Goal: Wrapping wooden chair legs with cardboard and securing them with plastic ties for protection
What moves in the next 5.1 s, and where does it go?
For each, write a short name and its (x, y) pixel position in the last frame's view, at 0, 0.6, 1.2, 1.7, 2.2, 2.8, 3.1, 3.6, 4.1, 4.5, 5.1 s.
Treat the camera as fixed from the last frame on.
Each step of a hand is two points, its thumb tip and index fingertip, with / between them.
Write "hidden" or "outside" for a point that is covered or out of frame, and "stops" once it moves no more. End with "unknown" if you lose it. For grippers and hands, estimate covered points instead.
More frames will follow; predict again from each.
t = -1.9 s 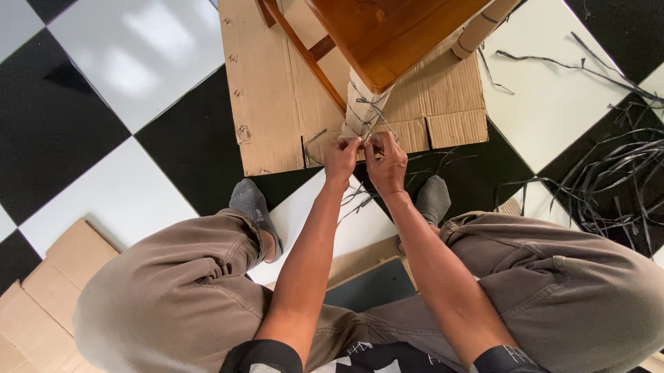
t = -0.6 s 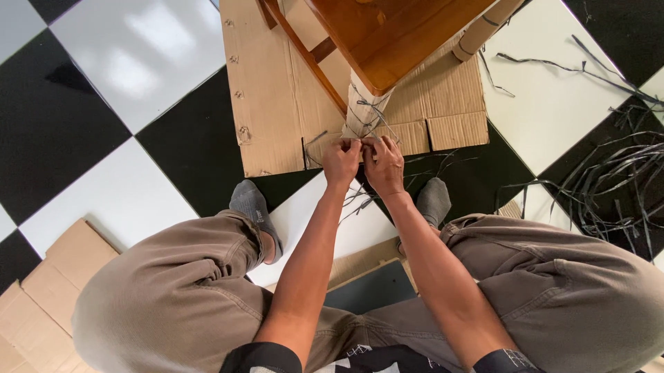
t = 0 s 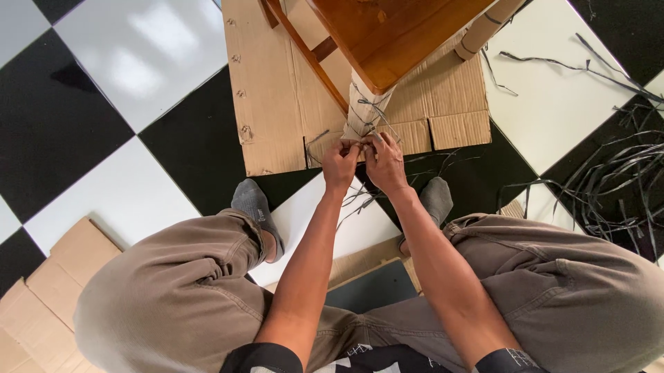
black plastic tie: (362, 143) (358, 143) (357, 143) (358, 141) (360, 135) (370, 128) stops
black plastic tie: hidden hidden hidden hidden hidden (345, 171) (345, 171) (344, 192) (346, 188) (334, 182) (349, 170)
left hand: (358, 144)/(356, 142) (355, 145)/(356, 142) (353, 144)/(351, 142) (351, 141)/(349, 141) (344, 133)/(348, 132) (333, 149)/(331, 146) (330, 174)/(328, 171) (337, 188)/(338, 187) (344, 175)/(342, 176) (327, 166)/(326, 167) (340, 165)/(341, 167)
right hand: (365, 146)/(362, 143) (364, 142)/(361, 139) (363, 145)/(363, 142) (366, 144)/(366, 140) (373, 142)/(374, 143) (379, 178)/(378, 176) (366, 196)/(361, 187) (357, 201)/(353, 202) (355, 200)/(353, 200) (359, 197)/(359, 197) (357, 175)/(359, 179)

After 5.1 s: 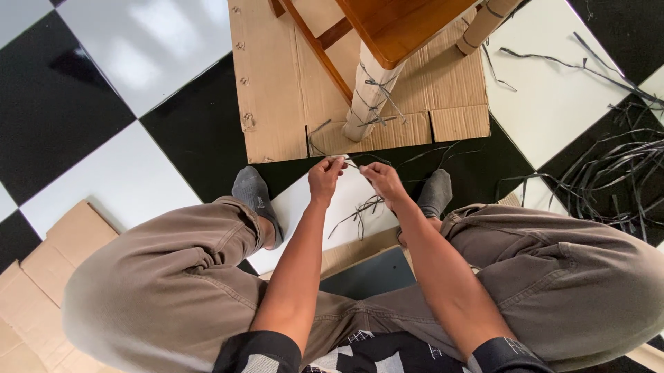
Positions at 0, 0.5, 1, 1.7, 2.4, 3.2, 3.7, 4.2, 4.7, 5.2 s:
black plastic tie: (353, 164) (367, 161) (369, 120) (367, 123) (369, 141) (369, 145) (365, 147) stops
left hand: (343, 159)/(344, 161) (333, 140)/(335, 140) (360, 118)/(360, 106) (357, 128)/(354, 128) (360, 142)/(357, 139) (371, 149)/(365, 154) (367, 150)/(365, 151) (364, 156)/(361, 154) (366, 163)/(363, 160) (360, 154)/(360, 156)
right hand: (361, 169)/(362, 173) (410, 159)/(410, 164) (406, 117)/(406, 117) (404, 124)/(406, 128) (381, 154)/(379, 147) (369, 157)/(367, 160) (365, 163)/(363, 165) (373, 153)/(373, 147) (364, 150)/(364, 144) (371, 147)/(367, 144)

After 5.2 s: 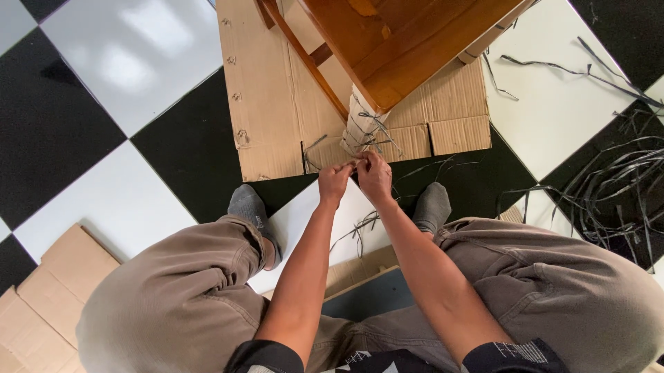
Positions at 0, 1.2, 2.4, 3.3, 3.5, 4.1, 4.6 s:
left hand: (353, 168)/(353, 169) (350, 160)/(348, 155) (355, 167)/(354, 159) (347, 157)/(343, 163) (345, 155)/(342, 160) (358, 163)/(355, 162) (360, 165)/(357, 163)
right hand: (364, 161)/(360, 157) (361, 162)/(363, 164) (361, 164)/(356, 160) (374, 157)/(378, 156) (376, 157)/(379, 157) (368, 166)/(373, 166) (353, 174)/(357, 175)

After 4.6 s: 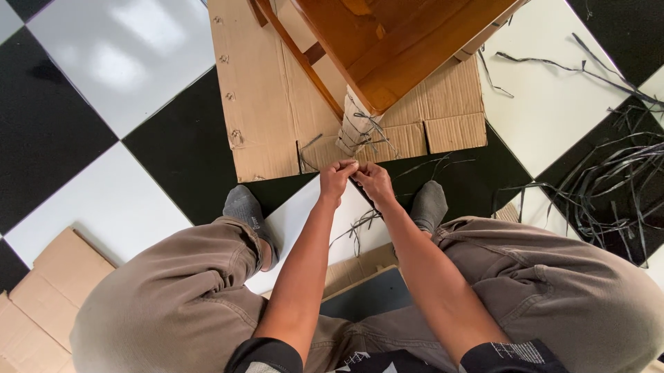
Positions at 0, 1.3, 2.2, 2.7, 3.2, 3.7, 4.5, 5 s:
right hand: (352, 173)/(355, 173) (365, 160)/(358, 154) (364, 158)/(361, 155) (362, 160)/(363, 156) stops

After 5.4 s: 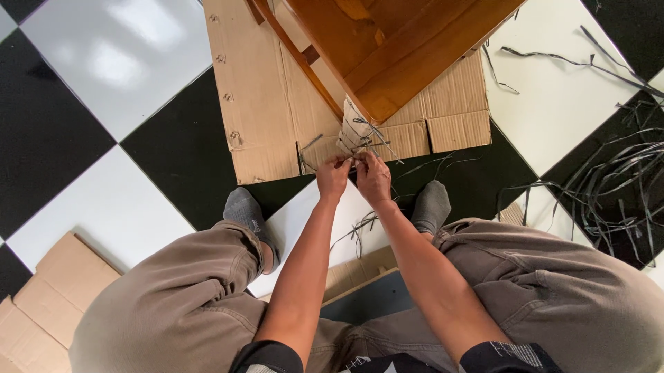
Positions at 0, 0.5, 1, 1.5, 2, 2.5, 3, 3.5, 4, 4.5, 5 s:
wooden chair: (384, 54) (384, 54) (384, 54) (384, 54) (384, 54) (384, 54) (384, 54) (384, 54) (384, 54) outside outside
large flat cardboard sheet: (339, 89) (339, 89) (339, 89) (339, 89) (339, 89) (339, 89) (339, 89) (339, 89) (339, 89) (339, 89) (357, 83)
black plastic tie: (354, 156) (352, 156) (349, 157) (347, 161) (345, 161) (350, 160) (373, 155) stops
left hand: (352, 158)/(345, 159) (343, 156)/(343, 159) (346, 156)/(346, 158) (350, 160)/(350, 165) (346, 160)/(348, 166) (353, 171)/(350, 168) (377, 197)/(374, 189) (290, 86)/(286, 77) outside (274, 10)/outside outside
right hand: (358, 162)/(358, 157) (364, 163)/(364, 157) (360, 170)/(361, 169) (353, 178)/(352, 178) (351, 180)/(349, 180) (361, 187)/(361, 186) (388, 188)/(387, 188) (478, 101)/(478, 100) outside (475, 14)/(519, 11) (513, 19)/outside

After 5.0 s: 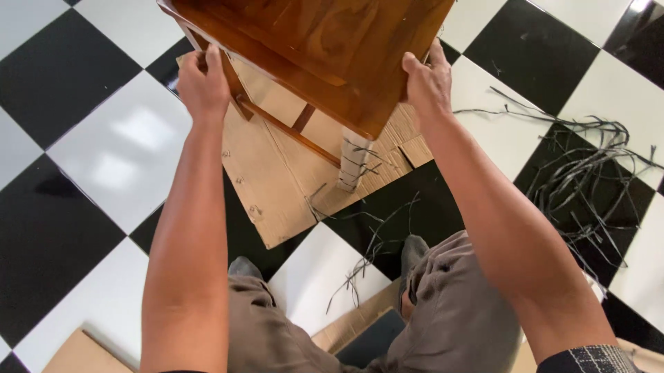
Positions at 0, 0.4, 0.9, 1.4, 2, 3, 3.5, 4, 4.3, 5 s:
wooden chair: (330, 60) (331, 58) (334, 65) (318, 67) (295, 60) (285, 73) (285, 77) (271, 85) (270, 95) (270, 95)
large flat cardboard sheet: (311, 133) (312, 139) (317, 145) (308, 148) (297, 140) (285, 150) (277, 156) stops
left hand: (213, 50)/(213, 62) (226, 31)/(217, 47) (219, 34)/(237, 46) (214, 46)/(224, 48) (225, 75)/(239, 85) (235, 96)/(248, 124) (269, 130)/(281, 143) (315, 223)/(315, 238) (330, 235)/(329, 240) (335, 244)/(336, 244)
right hand: (408, 61)/(429, 35) (422, 63)/(450, 43) (399, 129)/(435, 95) (406, 115)/(435, 87) (423, 76)/(439, 51) (428, 52)/(430, 37) (430, 50)/(432, 33) (410, 83)/(435, 51) (399, 156)/(414, 166) (381, 254)/(375, 237)

